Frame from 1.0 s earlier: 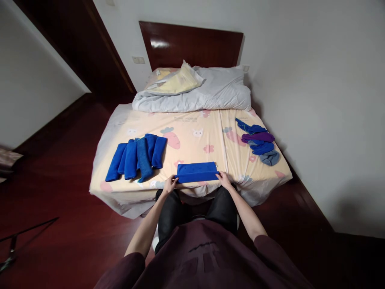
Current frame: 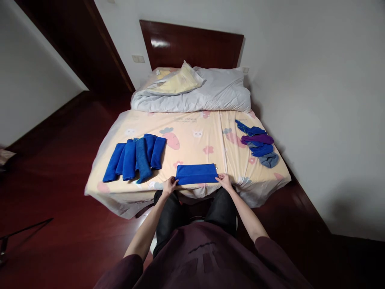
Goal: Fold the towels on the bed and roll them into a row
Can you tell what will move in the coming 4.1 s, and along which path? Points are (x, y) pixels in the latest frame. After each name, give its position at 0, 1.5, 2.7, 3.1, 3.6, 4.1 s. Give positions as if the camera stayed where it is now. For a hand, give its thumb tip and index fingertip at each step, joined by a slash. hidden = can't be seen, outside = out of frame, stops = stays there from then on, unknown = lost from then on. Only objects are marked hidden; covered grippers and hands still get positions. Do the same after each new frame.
left hand: (178, 180)/(177, 180) (178, 183)/(179, 179) (176, 176)/(176, 177) (176, 176)/(175, 177) (181, 185)/(182, 187) (179, 171)/(178, 171)
right hand: (215, 177)/(217, 177) (217, 180)/(213, 175) (214, 174)/(215, 178) (214, 174)/(215, 177) (214, 175)/(215, 175) (214, 174)/(215, 168)

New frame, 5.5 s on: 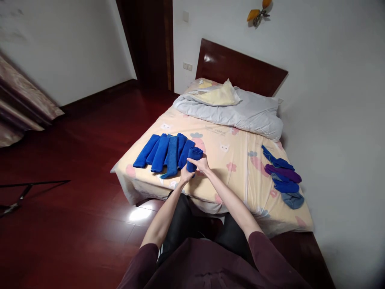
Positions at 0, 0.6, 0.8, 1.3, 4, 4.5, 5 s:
purple towel: (283, 173) (283, 173) (283, 173) (283, 173) hidden (296, 171) (323, 171)
left hand: (195, 172)/(192, 166) (196, 172)/(192, 165) (196, 172)/(191, 165) (197, 174)/(181, 159) (220, 188)/(224, 179) (221, 187)/(222, 180) (221, 186)/(222, 181)
right hand: (188, 159)/(191, 156) (189, 159)/(193, 154) (189, 160)/(193, 155) (191, 162)/(205, 149) unknown

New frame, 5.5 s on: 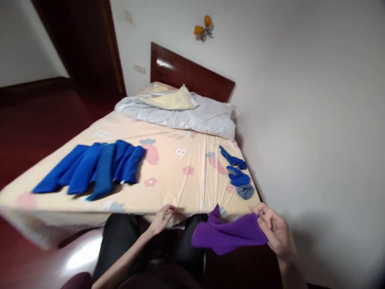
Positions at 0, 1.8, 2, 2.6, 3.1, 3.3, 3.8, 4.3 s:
purple towel: (230, 233) (110, 248) (137, 241) (208, 248) (188, 211) (198, 191) (196, 175) (193, 182)
right hand: (256, 218)/(266, 230) (215, 239)/(212, 239) (238, 215)/(234, 212) (275, 214)/(273, 211) unknown

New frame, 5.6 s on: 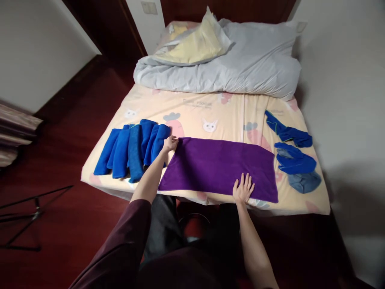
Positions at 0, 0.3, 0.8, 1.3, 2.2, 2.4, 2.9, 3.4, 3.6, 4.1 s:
left hand: (179, 141)/(178, 138) (177, 138)/(177, 138) (194, 152)/(194, 144) (194, 157)/(190, 149) (194, 158)/(191, 147) (194, 157)/(191, 147) (194, 158)/(191, 147) (193, 157)/(190, 148) (197, 157)/(193, 148) (188, 142)/(185, 136)

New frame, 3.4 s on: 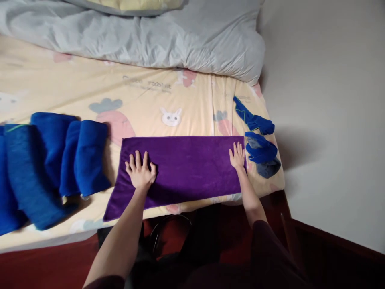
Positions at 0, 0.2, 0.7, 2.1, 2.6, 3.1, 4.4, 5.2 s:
left hand: (152, 164)/(146, 151) (159, 163)/(151, 151) (142, 144)/(135, 134) (123, 232)/(115, 216) (153, 229)/(161, 219) (181, 203)/(183, 200) (189, 151)/(193, 147) (194, 138)/(195, 133)
right hand: (229, 151)/(233, 143) (213, 150)/(215, 142) (228, 146)/(232, 139) (241, 191)/(245, 183) (199, 213)/(198, 206) (186, 213)/(188, 209) unknown

